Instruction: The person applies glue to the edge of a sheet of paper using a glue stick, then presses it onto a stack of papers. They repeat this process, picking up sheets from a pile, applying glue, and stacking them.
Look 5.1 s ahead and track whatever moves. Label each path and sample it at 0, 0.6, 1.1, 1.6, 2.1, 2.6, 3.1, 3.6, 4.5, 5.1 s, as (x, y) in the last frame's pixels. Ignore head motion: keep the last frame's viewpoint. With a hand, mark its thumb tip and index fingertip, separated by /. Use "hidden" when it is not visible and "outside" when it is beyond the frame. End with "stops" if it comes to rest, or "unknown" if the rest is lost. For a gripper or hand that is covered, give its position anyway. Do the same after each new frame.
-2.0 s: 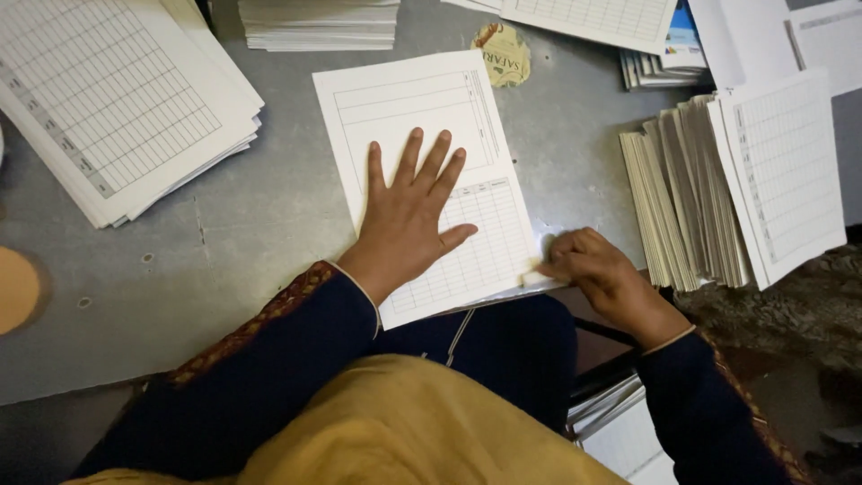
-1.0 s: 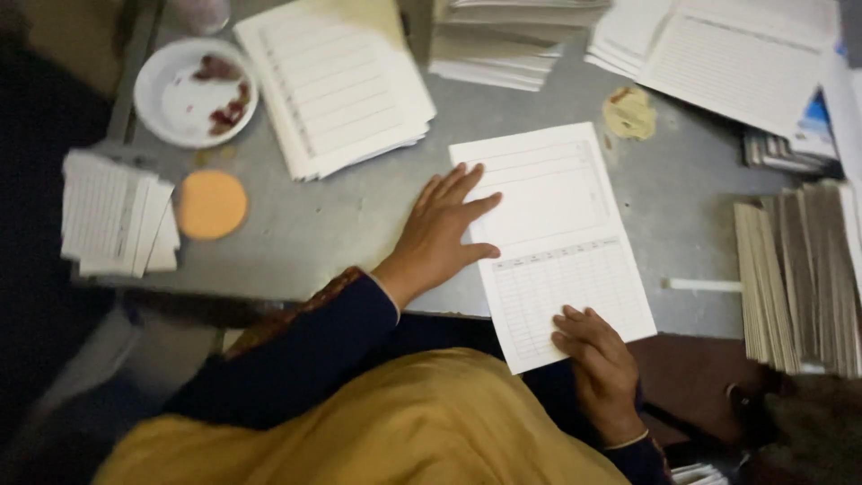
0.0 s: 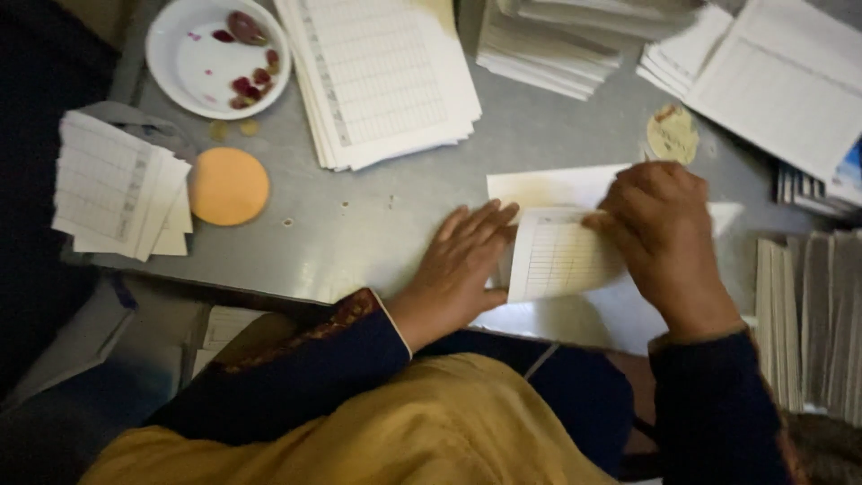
white glue stick: (749, 321) (749, 321) (749, 321) (749, 321) (749, 321) (749, 321) (749, 321) (657, 275) (593, 286) (687, 210)
printed paper sheet with tables: (593, 242) (569, 217) (567, 214) (570, 216) (568, 221) (577, 230) (591, 225) (605, 216) (599, 208) (603, 202)
left hand: (508, 293)/(521, 224) (511, 288)/(534, 224) (512, 287)/(531, 218) (506, 283)/(529, 218) (499, 281)/(527, 220) (500, 269)/(528, 228) (570, 272)/(599, 250) (595, 264)/(620, 239) (567, 299)/(609, 226) (567, 299)/(607, 225)
right hand: (583, 221)/(605, 215) (541, 194)/(555, 194) (541, 189)/(554, 193) (542, 192)/(553, 191) (610, 250)/(592, 241) (601, 263)/(588, 246) (687, 310)/(678, 264) (657, 281)/(656, 261) (600, 293)/(599, 293) (681, 225)/(682, 221)

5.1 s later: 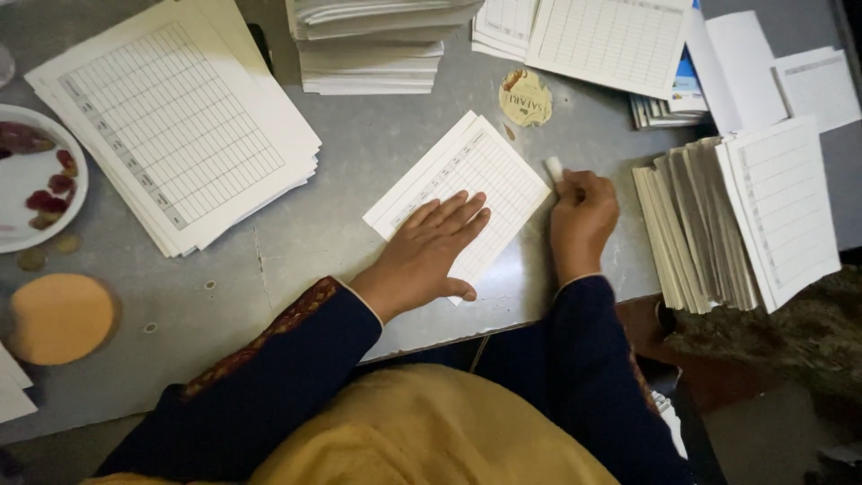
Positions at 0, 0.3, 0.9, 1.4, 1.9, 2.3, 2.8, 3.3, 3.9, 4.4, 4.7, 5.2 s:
white glue stick: (558, 175) (523, 231) (506, 150) (596, 156) (614, 184) (634, 189) stops
printed paper sheet with tables: (461, 205) (455, 215) (455, 223) (451, 257) (241, 106) (237, 122) (210, 150) stops
printed paper sheet with tables: hidden hidden hidden hidden hidden hidden outside outside (673, 483) outside (578, 300) (480, 249)
left hand: (474, 299)/(487, 215) (471, 307)/(482, 223) (472, 315)/(487, 230) (470, 317)/(474, 285) (180, 176)/(132, 134) (257, 200)/(244, 147) (458, 299)/(485, 284) (447, 306)/(470, 281) (445, 301)/(470, 284) (442, 301)/(478, 290) (369, 314)/(399, 297) (385, 301)/(406, 285)
right hand: (562, 187)/(562, 184) (535, 230)/(533, 226) (509, 150)/(505, 151) (594, 163)/(598, 157) (609, 195)/(627, 177) (626, 213)/(626, 189) (691, 392)/(691, 365) (642, 446)/(656, 473) (631, 470)/(649, 449) outside (577, 345)/(547, 330) (528, 330)/(479, 307)

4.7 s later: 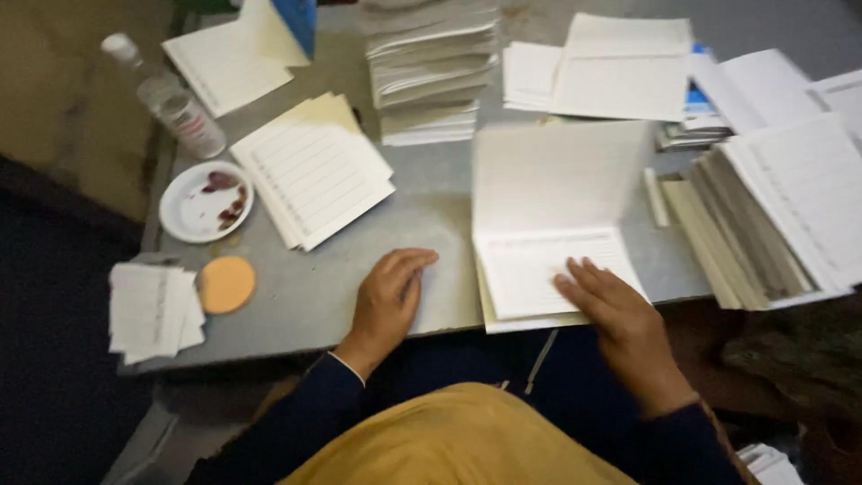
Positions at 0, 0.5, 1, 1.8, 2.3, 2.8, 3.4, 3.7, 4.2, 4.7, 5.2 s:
printed paper sheet with tables: (559, 232) (500, 225) (499, 214) (501, 216) (503, 219) (501, 204) (498, 195) stops
left hand: (416, 273)/(437, 257) (431, 276)/(447, 261) (460, 294)/(463, 286) (475, 326)/(466, 313) (485, 323)/(472, 317) (482, 313)/(480, 299) (458, 276)/(467, 271) (471, 279)/(469, 276) (471, 277)/(464, 279) (466, 275)/(462, 276) (474, 263)/(449, 232)
right hand: (589, 303)/(559, 288) (557, 312)/(508, 285) (525, 304)/(507, 293) (519, 312)/(510, 306) (517, 310)/(509, 304) (518, 288)/(511, 283) (504, 292)/(496, 286) (503, 294)/(496, 290) (498, 292)/(490, 288) stops

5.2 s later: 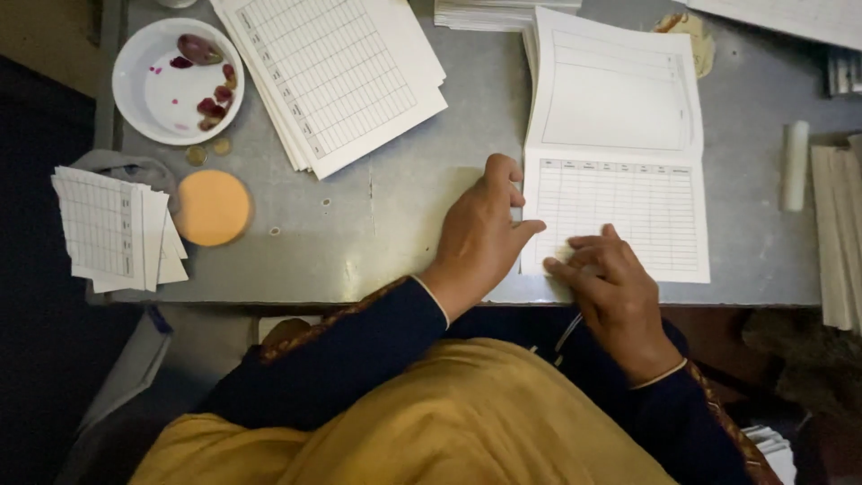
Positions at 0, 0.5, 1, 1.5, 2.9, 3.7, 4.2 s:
white glue stick: (796, 166) (796, 166) (796, 166) (796, 166) (655, 224) (686, 88) (670, 242)
printed paper sheet with tables: (616, 151) (620, 152) (622, 153) (588, 192) (576, 195) (580, 181) (580, 168)
left hand: (539, 232)/(516, 187) (558, 242)/(575, 230) (588, 196)/(610, 153) (579, 242)/(588, 179) (608, 238)/(603, 163) (608, 228)/(606, 149) (616, 212)/(610, 135)
right hand: (561, 275)/(548, 268) (563, 275)/(552, 270) (574, 285)/(551, 267) (570, 342)/(540, 346) (652, 229)/(661, 216) (677, 101)/(690, 78) (689, 239)/(674, 239)

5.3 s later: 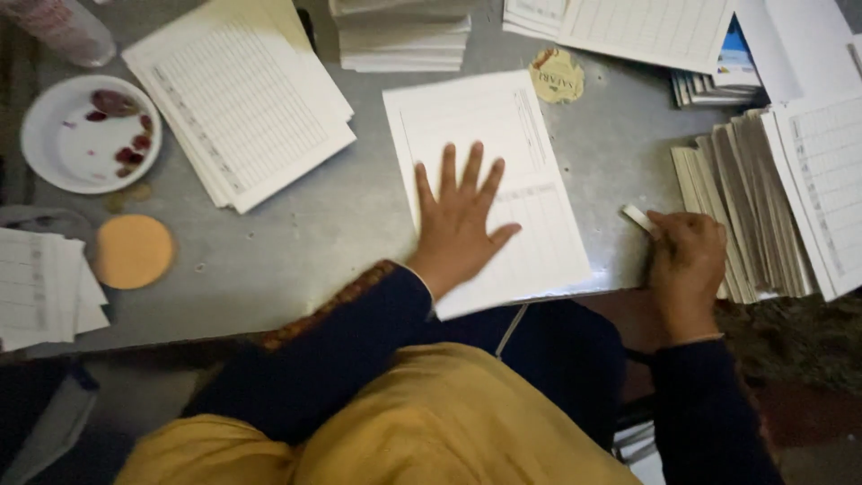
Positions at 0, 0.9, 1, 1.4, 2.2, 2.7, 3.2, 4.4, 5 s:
printed paper sheet with tables: (483, 195) (481, 227) (481, 229) (458, 205) (462, 187) (457, 187) (458, 186) (462, 191) (470, 185)
left hand: (522, 226)/(500, 160) (426, 242)/(422, 183) (426, 247)/(420, 187) (425, 268)/(419, 207) (412, 262)/(421, 197) (416, 257)/(413, 188) (414, 258)/(413, 189) (402, 253)/(423, 196) (463, 229)/(492, 207)
right hand: (653, 233)/(647, 217) (508, 330)/(497, 326) (514, 331)/(499, 329) (493, 229)/(512, 228) (427, 167)/(430, 157) (423, 164)/(435, 161) (424, 165)/(435, 161) (496, 201)/(486, 195) (595, 211)/(597, 186)

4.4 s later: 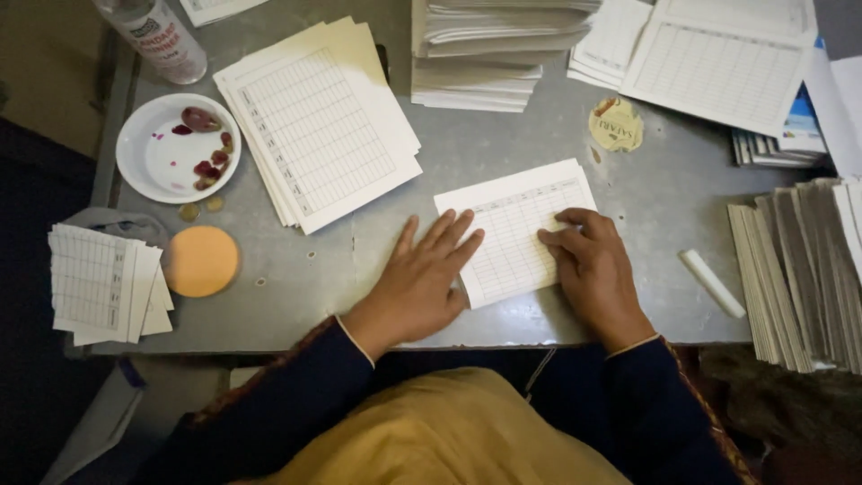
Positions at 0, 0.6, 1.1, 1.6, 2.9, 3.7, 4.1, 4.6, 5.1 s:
white glue stick: (713, 283) (706, 286) (598, 233) (546, 306) (589, 196) (708, 223) (700, 217) (728, 230) (746, 248)
printed paper sheet with tables: (521, 232) (532, 228) (540, 212) (537, 208) (531, 240) (528, 241) (321, 111) (341, 137) hidden
left hand: (458, 288)/(482, 233) (520, 270)/(550, 250) (545, 250)/(568, 232) (546, 258)/(565, 229) (548, 328)/(564, 264) (477, 302)/(496, 283) (277, 172)/(257, 148) (362, 235)/(318, 178) (512, 278)/(526, 246)
right hand: (552, 244)/(543, 237) (651, 263)/(656, 239) (597, 240)/(597, 220) (561, 316)/(553, 317) (591, 194)/(582, 189) (698, 230)/(720, 211) (695, 234)/(710, 211) (704, 250)/(711, 231) outside

